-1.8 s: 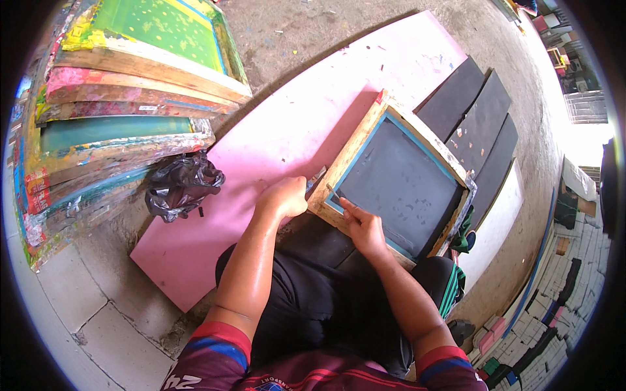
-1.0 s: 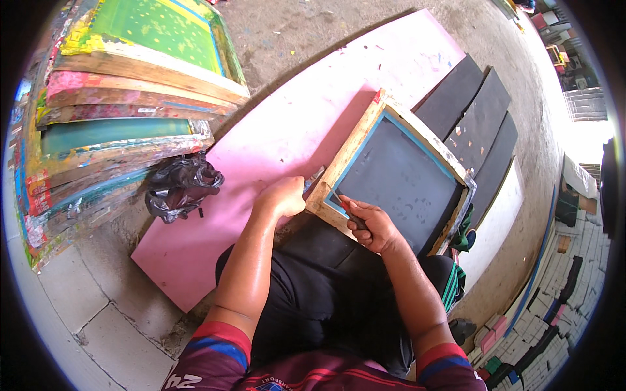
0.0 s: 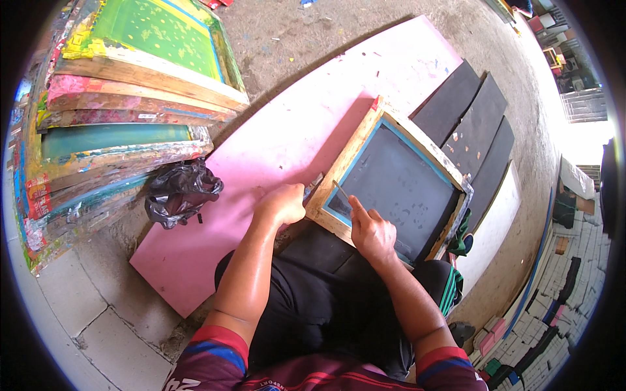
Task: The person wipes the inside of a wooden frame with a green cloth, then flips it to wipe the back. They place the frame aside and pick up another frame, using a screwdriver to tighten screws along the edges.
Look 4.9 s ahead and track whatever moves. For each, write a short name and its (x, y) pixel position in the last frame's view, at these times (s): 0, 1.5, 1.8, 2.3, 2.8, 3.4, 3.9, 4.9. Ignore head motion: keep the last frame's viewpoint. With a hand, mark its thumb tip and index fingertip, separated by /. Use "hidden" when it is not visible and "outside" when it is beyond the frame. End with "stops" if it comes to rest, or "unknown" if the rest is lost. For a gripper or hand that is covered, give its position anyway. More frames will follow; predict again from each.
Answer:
red and black screwdriver: (350, 200) (352, 208) (351, 209) (349, 209) (348, 208) (359, 194) stops
right hand: (352, 214)/(352, 198) (354, 219)/(354, 205) (352, 218)/(352, 204) (350, 218)/(350, 206) (350, 216)/(348, 208) (361, 202)/(362, 190) (359, 199)/(360, 186) (358, 199)/(357, 188)

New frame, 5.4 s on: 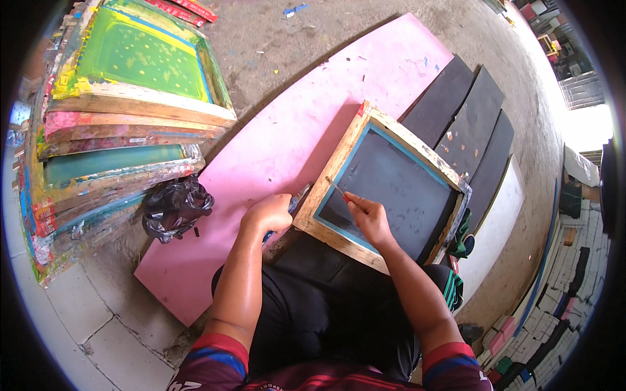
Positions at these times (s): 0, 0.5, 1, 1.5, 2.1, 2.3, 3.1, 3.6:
red and black screwdriver: (346, 197) (347, 204) (348, 205) (347, 207) (348, 208) (359, 194) (353, 184) (354, 186)
right hand: (350, 203)/(348, 195) (350, 211)/(350, 199) (351, 217)/(351, 205) (348, 215)/(347, 203) (353, 209)/(344, 207) (360, 201)/(358, 192) (355, 191)/(353, 180) (356, 194)/(355, 182)

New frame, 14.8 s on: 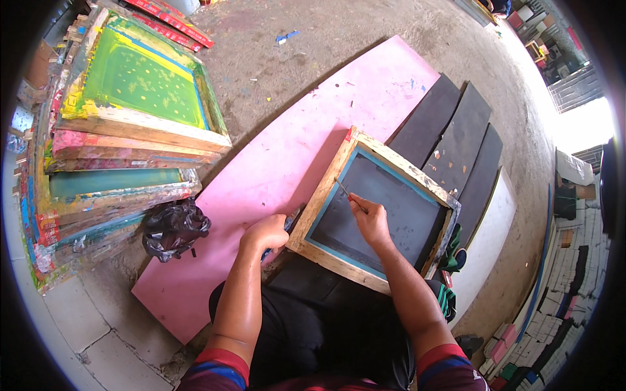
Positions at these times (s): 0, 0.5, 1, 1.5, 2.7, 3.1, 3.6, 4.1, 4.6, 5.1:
red and black screwdriver: (351, 196) (348, 197) (352, 196) (352, 189) (351, 189) (350, 189) (350, 189) (355, 181) stops
right hand: (351, 203)/(351, 194) (351, 200)/(351, 192) (355, 200)/(353, 192) (355, 194)/(353, 186) (352, 196)/(351, 188) (352, 194)/(350, 187) (356, 190)/(348, 188) (357, 186)/(356, 179) (355, 185)/(354, 177) (355, 179)/(351, 174)

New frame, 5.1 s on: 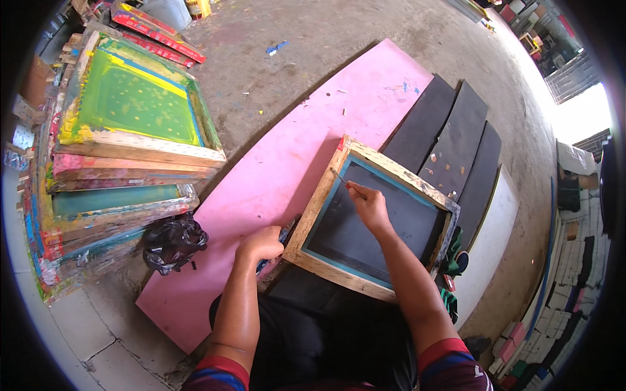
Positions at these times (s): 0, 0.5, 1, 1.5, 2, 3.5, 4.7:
red and black screwdriver: (348, 186) (352, 194) (352, 195) (351, 196) (353, 196) (358, 175) (358, 176)
right hand: (352, 187)/(348, 182) (354, 200)/(354, 191) (352, 205)/(354, 196) (352, 201)/(353, 193) (355, 196)/(349, 195) (360, 179)/(358, 171) (360, 178)/(356, 175)

